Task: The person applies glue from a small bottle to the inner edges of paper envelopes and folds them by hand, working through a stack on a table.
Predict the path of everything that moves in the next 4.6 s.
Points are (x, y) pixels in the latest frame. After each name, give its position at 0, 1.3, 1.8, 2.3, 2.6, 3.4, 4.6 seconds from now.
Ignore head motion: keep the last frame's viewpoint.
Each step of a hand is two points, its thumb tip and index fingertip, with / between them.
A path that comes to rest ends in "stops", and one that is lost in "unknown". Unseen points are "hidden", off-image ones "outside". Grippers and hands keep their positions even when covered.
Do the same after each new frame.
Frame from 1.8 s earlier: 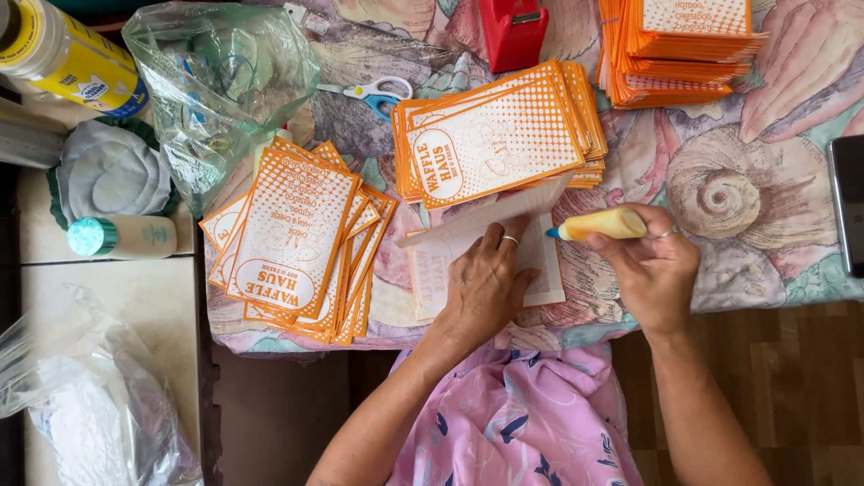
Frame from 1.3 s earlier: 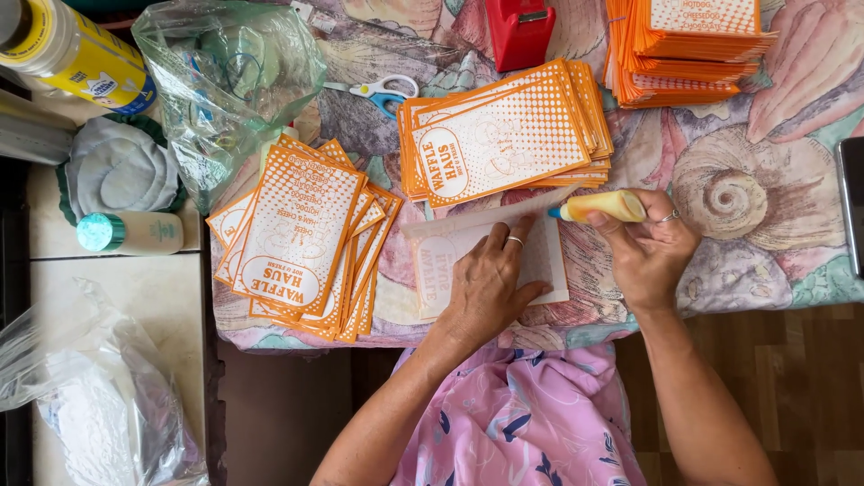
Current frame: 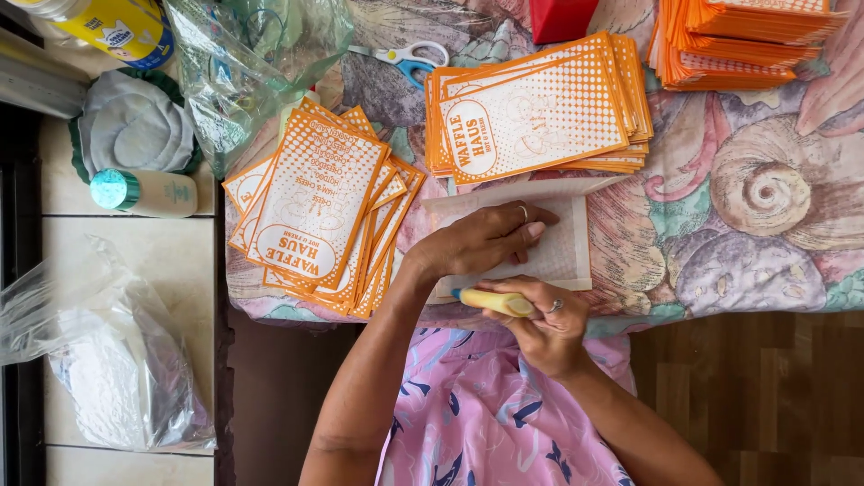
small yellow glue bottle with blue tip: (497, 301) (677, 236) stops
orange and white Waffle Haus envelope: (510, 239) (516, 245) (517, 244) (506, 249) (507, 251) (483, 311) (323, 195)
orange and white Waffle Haus envelope: (532, 113) (532, 113) (532, 113) (532, 113) (532, 113) (554, 175) (517, 250)
left hand: (537, 226)/(548, 231) (449, 306)/(464, 289) (452, 301)/(464, 291) (543, 255)/(546, 198) (444, 244)/(430, 206) (444, 314)/(474, 280) (547, 310)/(540, 282)
right hand: (484, 309)/(494, 291) (590, 295)/(575, 287) (594, 278)/(573, 260) (590, 285)/(574, 212) (581, 297)/(574, 209) (583, 217)/(555, 202) (607, 288)/(620, 269)

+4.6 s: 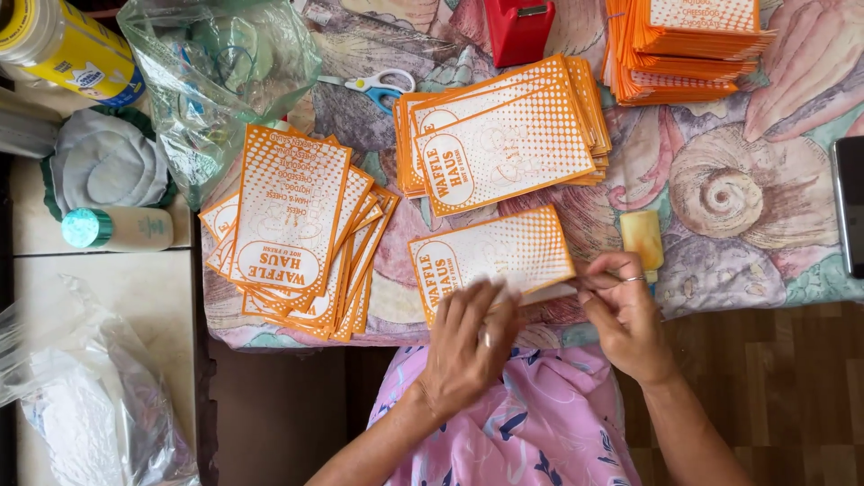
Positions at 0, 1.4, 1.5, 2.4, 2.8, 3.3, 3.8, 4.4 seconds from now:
small yellow glue bottle with blue tip: (643, 243) (602, 221) (591, 205) (596, 278) (502, 312) (643, 243) (646, 227) (646, 227)
orange and white Waffle Haus envelope: (493, 263) (485, 248) (485, 250) (483, 240) (486, 246) (488, 257) (489, 264) (485, 264)
left hand: (524, 320)/(514, 293) (531, 264)/(514, 210) (530, 265)/(515, 210) (510, 263)/(518, 218) (500, 248)/(499, 265) (517, 316)/(525, 317) (442, 334)/(454, 323) (504, 315)/(509, 314)
right hand: (582, 294)/(592, 275) (588, 226)/(611, 214) (576, 210)/(599, 199) (586, 289)/(600, 273) (492, 320)/(501, 304) (641, 239)/(673, 205) (606, 257)/(600, 256) (544, 274)/(528, 232)

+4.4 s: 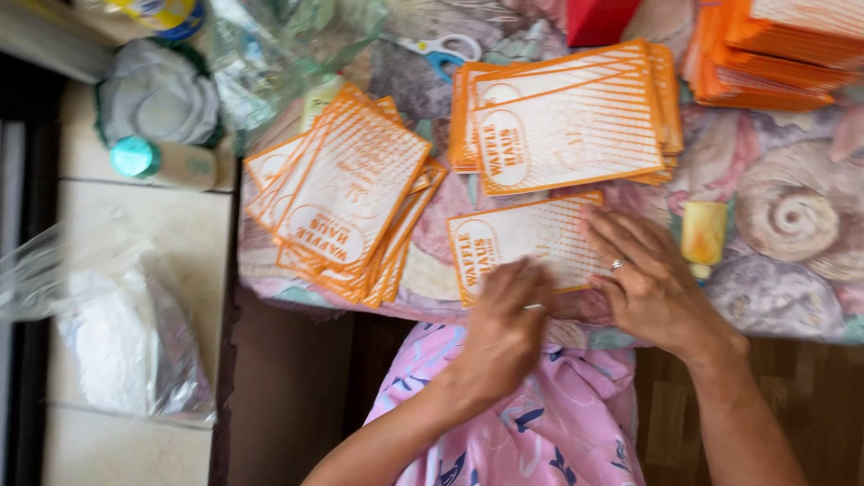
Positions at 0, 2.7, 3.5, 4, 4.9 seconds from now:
orange and white Waffle Haus envelope: (532, 250) (337, 159) (335, 185) stops
orange and white Waffle Haus envelope: (567, 132) hidden (544, 254) (541, 255) (540, 259)
left hand: (543, 305)/(548, 305) (324, 162)/(315, 133) (518, 286)/(522, 273) (522, 286)/(514, 285) (587, 369)/(586, 332)

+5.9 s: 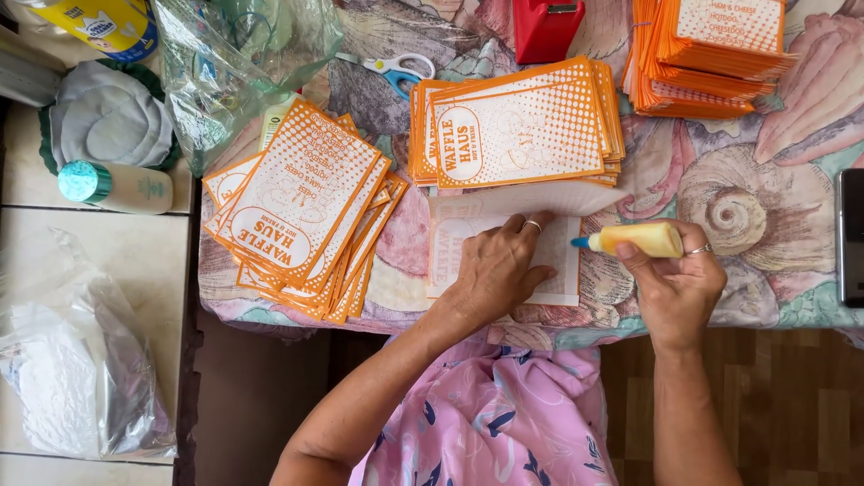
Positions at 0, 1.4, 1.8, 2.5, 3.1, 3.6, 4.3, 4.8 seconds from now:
small yellow glue bottle with blue tip: (635, 242) (602, 303) (510, 307) (654, 271) (655, 253) stops
orange and white Waffle Haus envelope: (510, 243) (511, 253) (517, 256) (511, 259) (512, 256) (508, 255) (495, 257) (500, 279)
left hand: (552, 272)/(546, 221) (542, 259)/(514, 260) (534, 239)/(528, 262) (507, 342)/(509, 342) (447, 299)/(463, 287) (538, 305)/(559, 264) (496, 274)/(447, 208) (493, 290)/(500, 257)
right hand: (621, 247)/(650, 233) (586, 308)/(602, 294) (495, 313)/(509, 296) (649, 255)/(667, 231) (576, 299)/(558, 289) (572, 300)/(565, 231) (561, 311)/(568, 234) (530, 184)/(520, 135)

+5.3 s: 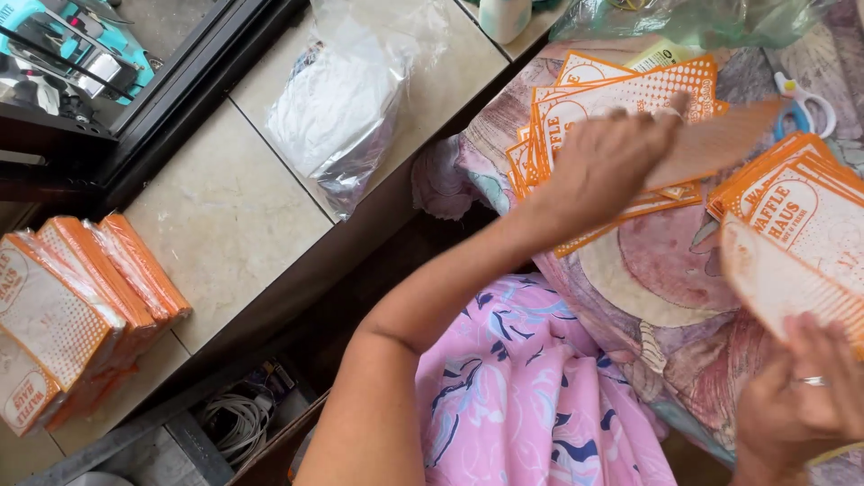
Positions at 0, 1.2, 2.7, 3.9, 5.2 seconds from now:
small yellow glue bottle with blue tip: outside outside outside (800, 420) (838, 437)
orange and white Waffle Haus envelope: (695, 146) (644, 160) stops
orange and white Waffle Haus envelope: (799, 290) (715, 303) (700, 293) (696, 300) (729, 307)
left hand: (634, 148)/(685, 97) (690, 323)/(688, 323) (725, 339)/(768, 302) (715, 340)/(712, 308) (664, 357)/(670, 370)
right hand: (807, 339)/(796, 319) (797, 413)/(796, 390) (856, 395)/outside (785, 417)/(808, 423) (846, 414)/outside

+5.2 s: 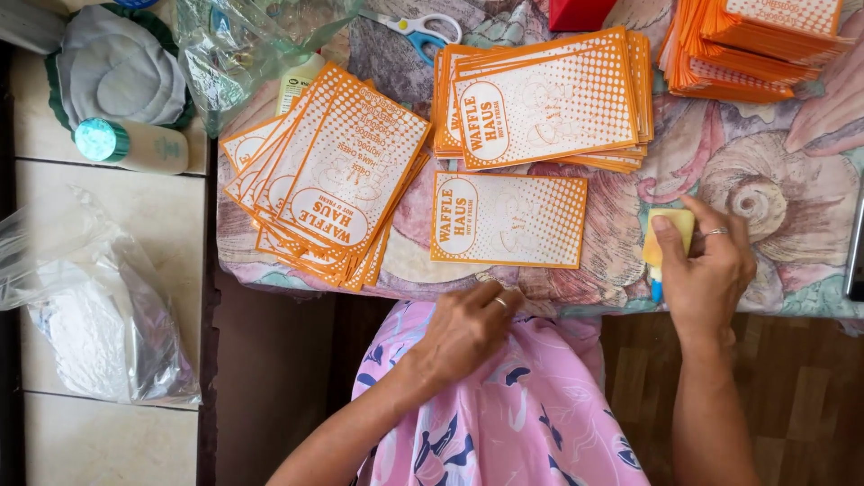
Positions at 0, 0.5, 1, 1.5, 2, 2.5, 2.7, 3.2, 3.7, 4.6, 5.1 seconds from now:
small yellow glue bottle with blue tip: (666, 243) (676, 243) (676, 243) (676, 243) (676, 243) (676, 243) (676, 243) (676, 243) (676, 243) (646, 225) (646, 206)
orange and white Waffle Haus envelope: (509, 220) (511, 221) (510, 220) (506, 226) (498, 282) (371, 189) stops
orange and white Waffle Haus envelope: (545, 108) (545, 108) (545, 108) (545, 108) (542, 120) (521, 228) (521, 229) (520, 223) (526, 223) (519, 215) (517, 225)
left hand: (500, 299)/(511, 306) (474, 267)/(476, 259) (566, 235)/(554, 182) (542, 265)/(456, 175) (492, 299)/(513, 256) (354, 184)/(324, 143) (512, 264)/(518, 243) (515, 244)/(511, 246) (567, 288)/(577, 282) (557, 248)/(557, 189) (560, 256)/(558, 190)
right hand: (661, 218)/(686, 202) (560, 265)/(555, 257) (564, 264)/(582, 188) (577, 258)/(585, 192) (579, 164)/(553, 136) (530, 272)/(533, 240) (597, 262)/(598, 228) (638, 264)/(624, 256) (603, 262)/(583, 220) (638, 228)/(657, 211) (637, 209)/(657, 199)

